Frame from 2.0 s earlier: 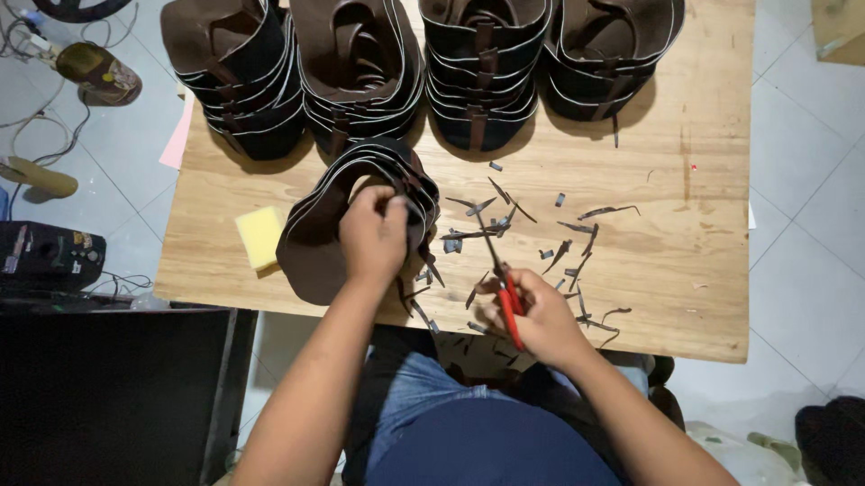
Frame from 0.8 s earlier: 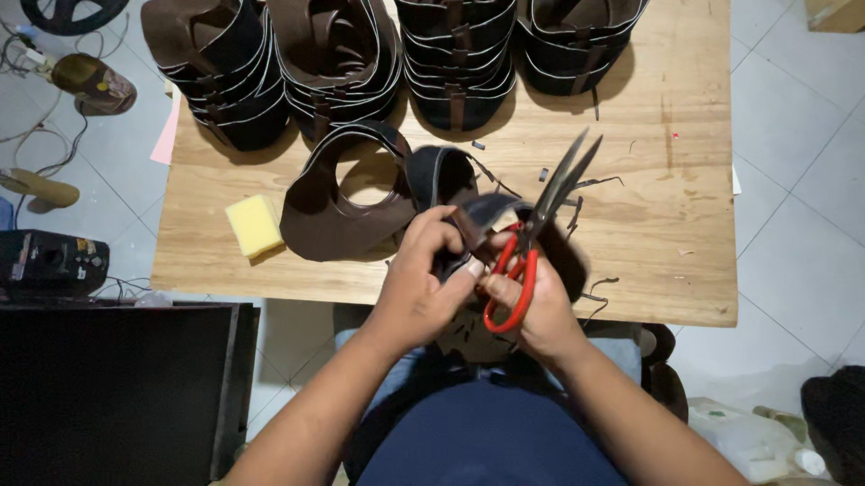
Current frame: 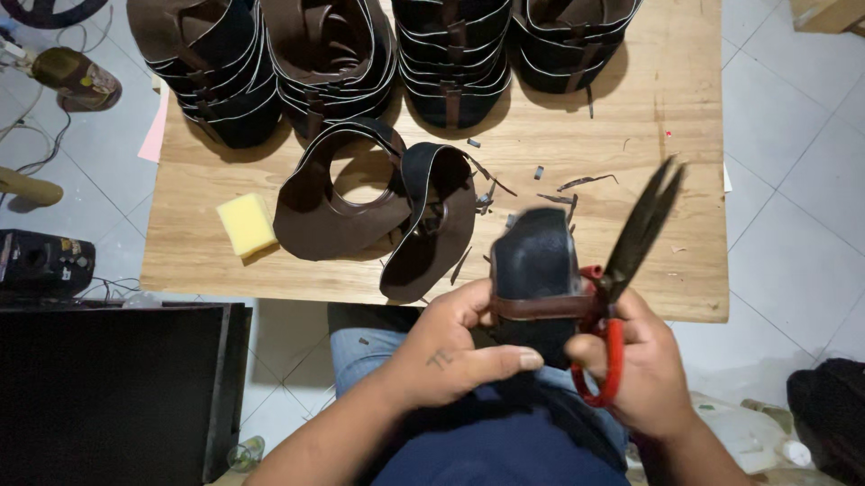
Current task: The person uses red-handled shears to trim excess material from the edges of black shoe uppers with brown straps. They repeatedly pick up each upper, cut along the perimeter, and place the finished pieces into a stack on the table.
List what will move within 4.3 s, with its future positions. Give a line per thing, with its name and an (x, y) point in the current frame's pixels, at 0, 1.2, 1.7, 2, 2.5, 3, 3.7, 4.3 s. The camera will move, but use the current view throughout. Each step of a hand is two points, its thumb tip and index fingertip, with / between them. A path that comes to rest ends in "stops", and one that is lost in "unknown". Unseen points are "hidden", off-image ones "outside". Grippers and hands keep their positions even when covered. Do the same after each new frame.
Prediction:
red-handled shears: (610, 294) (537, 332) (530, 332) (527, 335) (532, 333) (579, 301) (582, 306) (546, 347)
black shoe upper with brown strap: (537, 286) (453, 241) (447, 239) (452, 239) (457, 245) (464, 249) (483, 244) (433, 233)
left hand: (528, 359)/(537, 300) (472, 275)/(459, 232) (469, 271)/(456, 227) (472, 277)/(464, 236) (478, 287)/(472, 246) (456, 282)/(469, 248) (521, 312)/(521, 277) (457, 252)/(450, 219)
right hand: (572, 340)/(578, 284) (537, 368)/(527, 360) (538, 367)/(521, 358) (534, 373)/(518, 363) (538, 368)/(522, 364) (568, 331)/(543, 330) (534, 310)/(558, 290) (547, 388)/(540, 371)

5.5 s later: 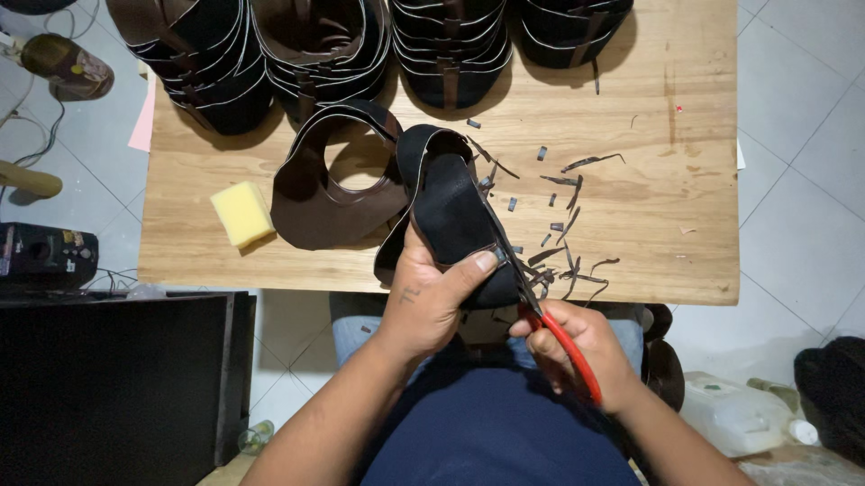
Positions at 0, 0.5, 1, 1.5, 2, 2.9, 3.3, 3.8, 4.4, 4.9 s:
red-handled shears: (530, 300) (536, 298) (544, 300) (541, 298) (619, 267) outside (528, 196) (556, 274) (528, 319) (527, 319)
black shoe upper with brown strap: (457, 227) (477, 234) (473, 228) (470, 231) (513, 224) outside outside stops
black shoe upper with brown strap: (424, 149) (424, 149) (424, 149) (424, 149) (424, 149) (435, 196) (486, 220) (439, 245) stops
left hand: (490, 259)/(470, 202) (507, 278)/(486, 219) (498, 256)/(485, 205) (498, 257)/(486, 210) (540, 327)/(541, 270) (405, 250)/(404, 215) (476, 289)/(463, 256) (457, 273)/(446, 212) (461, 270)/(428, 211) (464, 273)/(431, 211)
right hand: (539, 331)/(519, 335) (530, 327)/(517, 320) (535, 347)/(529, 307) (531, 335)/(534, 320) (567, 313)/(585, 279) (580, 13)/outside (486, 229)/(502, 205) (533, 310)/(534, 278) (530, 348)/(516, 347) (527, 351)/(515, 345)

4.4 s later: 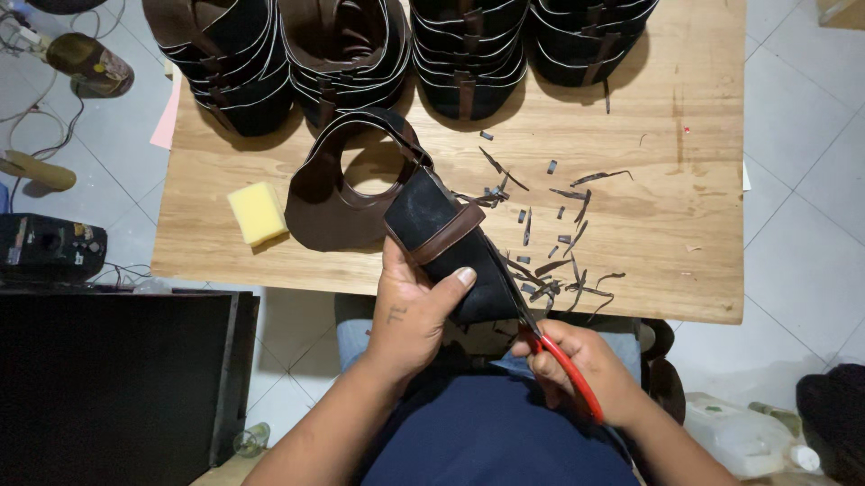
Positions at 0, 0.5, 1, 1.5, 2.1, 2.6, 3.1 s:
red-handled shears: (532, 328) (531, 329) (532, 335) (629, 253) (565, 297) (543, 340) (537, 334)
black shoe upper with brown strap: (450, 246) (454, 247) (460, 251) (477, 239) (440, 237) (424, 227) (444, 252)
left hand: (470, 276)/(440, 217) (473, 279)/(444, 217) (477, 285)/(453, 221) (496, 303)/(501, 253) (475, 269)/(475, 249) (447, 247)/(444, 217) (475, 277)/(465, 237)
right hand: (534, 357)/(520, 356) (531, 360)/(518, 354) (529, 364)/(525, 370) (553, 296)/(570, 259) (527, 338)/(529, 296) (541, 377)/(552, 369) (544, 363)/(525, 366)

